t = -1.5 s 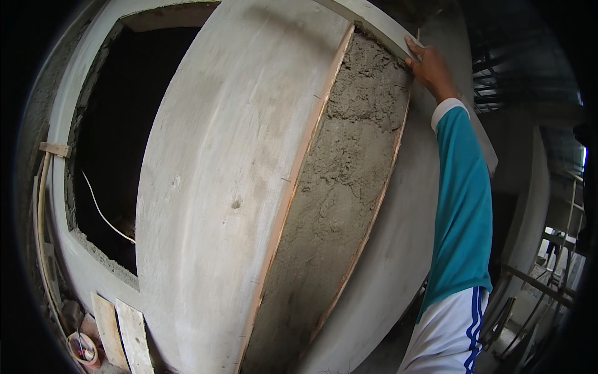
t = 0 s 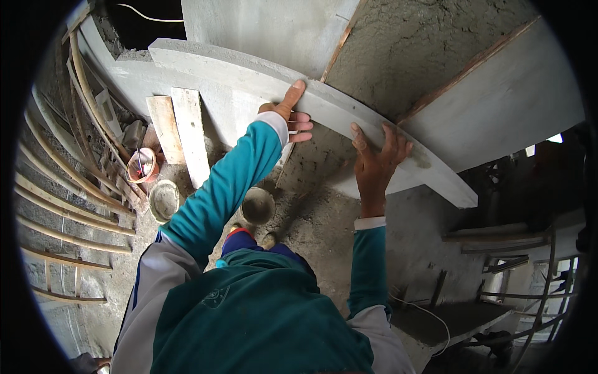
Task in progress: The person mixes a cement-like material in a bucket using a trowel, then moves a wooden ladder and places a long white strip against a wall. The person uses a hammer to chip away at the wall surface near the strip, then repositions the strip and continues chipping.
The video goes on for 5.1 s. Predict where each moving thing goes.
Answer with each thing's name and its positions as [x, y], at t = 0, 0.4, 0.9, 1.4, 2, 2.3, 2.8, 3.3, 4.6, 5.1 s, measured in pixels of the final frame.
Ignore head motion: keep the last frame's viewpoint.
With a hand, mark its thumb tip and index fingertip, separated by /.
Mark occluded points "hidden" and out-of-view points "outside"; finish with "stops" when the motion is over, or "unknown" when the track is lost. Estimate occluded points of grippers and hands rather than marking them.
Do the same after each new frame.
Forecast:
long white aluminium straightedge: [327, 105] [331, 110] [326, 132] [246, 134] [253, 170] [256, 172] [255, 172] [253, 146] [168, 98] [214, 104]
left hand: [301, 81]/[289, 108] [301, 84]/[290, 107] [292, 118]/[289, 138] [288, 178]/[284, 184] [279, 191]/[277, 193] [279, 193]/[275, 195] [278, 192]/[277, 193] [286, 170]/[286, 174] [187, 118]/[173, 111] [224, 140]/[214, 126]
right hand: [366, 147]/[353, 130] [410, 180]/[403, 179] [411, 176]/[403, 180] [357, 198]/[353, 196] [328, 207]/[327, 206] [323, 209]/[322, 207] [322, 209]/[320, 207] [352, 197]/[350, 196] [283, 292]/[285, 294] [218, 317]/[218, 319]

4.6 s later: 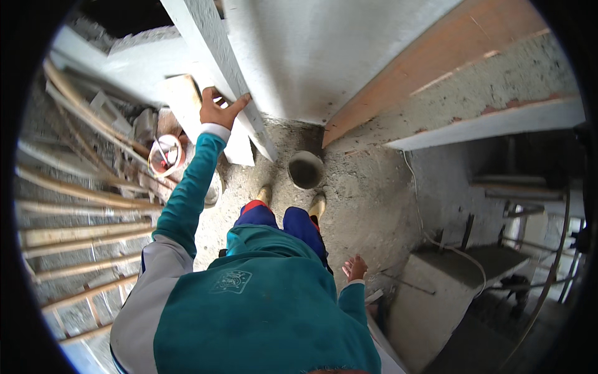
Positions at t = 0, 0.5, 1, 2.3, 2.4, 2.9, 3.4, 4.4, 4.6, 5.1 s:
long white aluminium straightedge: [227, 79] [279, 78] [285, 122] hidden hidden [319, 310] [319, 310] [279, 120] [276, 130] [284, 185]
left hand: [247, 99]/[221, 93] [272, 111]/[254, 97] [274, 97]/[256, 98] [318, 210]/[318, 207] [301, 206]/[303, 203] [295, 196]/[308, 196] [258, 211]/[266, 201] [277, 71]/[258, 47] [289, 69]/[264, 54] [285, 117]/[282, 93]
right hand: [358, 255]/[357, 256] [297, 295]/[295, 295] [303, 271]/[307, 268] [238, 248]/[238, 246] [234, 251]/[234, 247] [253, 285]/[251, 281] [250, 299]/[248, 295] [258, 278]/[258, 277] [241, 284]/[240, 281] [233, 275]/[232, 272]

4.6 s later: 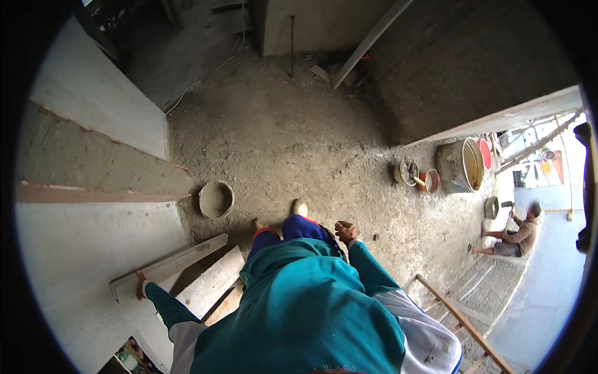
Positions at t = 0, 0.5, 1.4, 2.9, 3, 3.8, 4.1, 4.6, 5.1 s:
long white aluminium straightedge: [173, 265] [187, 259] [371, 103] [350, 93] [346, 92] [395, 93] [449, 65] [450, 54] [437, 55]
trowel with pale wooden handle: [414, 179] [414, 179] [414, 179] [414, 179] [414, 178] [425, 176] [426, 140] [442, 91] [398, 88]
left hand: [138, 266]/[140, 292] [162, 262]/[149, 271] [350, 101]/[338, 73] [401, 76]/[392, 62] [401, 75]/[392, 59] [389, 71]/[384, 57] [409, 72]/[407, 61] [415, 71]/[414, 57] [406, 62]/[407, 59]
right hand: [336, 225]/[335, 226] [332, 234]/[331, 235] [369, 244]/[365, 244] [427, 184]/[426, 187] [426, 184]/[426, 187] [431, 180]/[427, 180] [420, 139]/[420, 141] [444, 85]/[443, 93] [399, 89]/[402, 92]

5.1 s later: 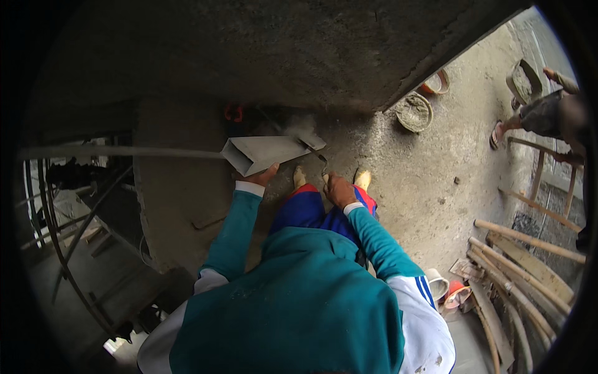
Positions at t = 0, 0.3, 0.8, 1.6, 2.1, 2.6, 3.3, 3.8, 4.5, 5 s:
long white aluminium straightedge: [271, 150] [267, 137] [268, 136] [281, 129] [259, 133] [272, 129] [289, 122] [269, 117] [271, 145] [274, 152]
trowel with pale wooden handle: [313, 152] [261, 157] [309, 154] [255, 147] [307, 153] [331, 149] [294, 139] [306, 130] [313, 148] [330, 149]
left hand: [276, 166]/[267, 152] [251, 157]/[245, 140] [203, 134]/[199, 123] [232, 129]/[217, 108] [203, 135]/[191, 115] [220, 114]/[200, 109] [278, 121]/[270, 114] [268, 128]/[265, 128] [266, 155]/[261, 137] [263, 162]/[259, 142]
right hand: [324, 183]/[330, 177] [280, 191]/[287, 184] [314, 171]/[316, 170] [286, 182]/[295, 174] [318, 174]/[320, 171] [331, 159]/[332, 160] [307, 174]/[307, 172] [298, 169]/[309, 175] [305, 182]/[316, 173] [320, 182]/[330, 177]

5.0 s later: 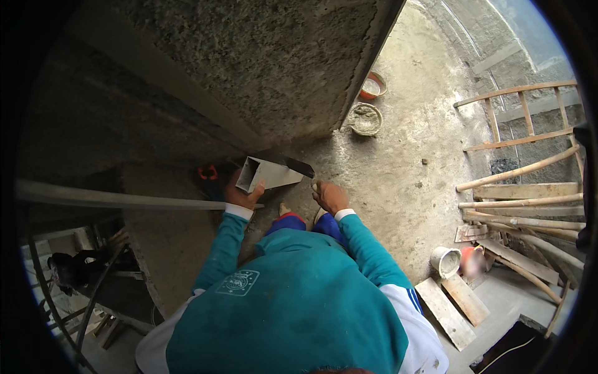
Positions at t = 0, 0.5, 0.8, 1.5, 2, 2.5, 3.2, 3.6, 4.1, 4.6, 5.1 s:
long white aluminium straightedge: [269, 174] [276, 173] [287, 171] [277, 172] [280, 178] [326, 197] [330, 185] [306, 200] [336, 177] [327, 152] [313, 138]
trowel with pale wooden handle: [306, 174] [342, 176] [370, 148] [366, 136] [362, 127] stops
left hand: [262, 184]/[253, 170] [261, 182]/[252, 169] [270, 184]/[260, 171] [273, 184]/[262, 170] [270, 185]/[261, 172] [305, 172]/[300, 156] [296, 169]/[285, 154] [193, 211]/[192, 199] [235, 195]/[242, 195] [256, 171]/[260, 172] [248, 159]/[249, 160]
right hand: [313, 192]/[319, 185] [340, 191]/[342, 196] [370, 151]/[369, 157] [318, 49]/[320, 52] [329, 139]/[333, 142] [356, 266]/[355, 267] [469, 269]/[468, 266] [378, 194]/[358, 195] [397, 170]/[393, 167] [369, 146]/[371, 146] [357, 126]/[358, 126]

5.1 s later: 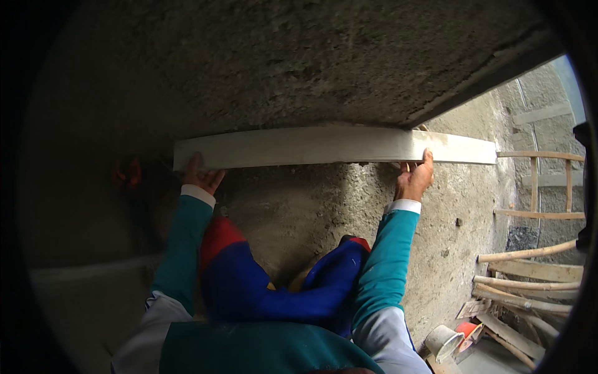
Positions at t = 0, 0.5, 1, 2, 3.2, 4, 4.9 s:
long white aluminium straightedge: [346, 145] [318, 142] [314, 143] [305, 209] [296, 214] stops
hammer with green handle: [172, 175] [172, 175] [172, 175] [172, 175] [172, 175] [169, 169] [292, 199]
left hand: [193, 154]/[200, 157] [198, 147]/[199, 150] [197, 148]/[200, 148] [220, 180]/[218, 180] [240, 206]/[240, 206] [191, 170]/[181, 170] [316, 273]/[323, 272]
right hand: [429, 150]/[425, 151] [433, 147]/[426, 147] [437, 147]/[431, 145] [362, 234]/[360, 245] [282, 142]/[282, 151] [262, 183]/[279, 189] [330, 202]/[343, 195]

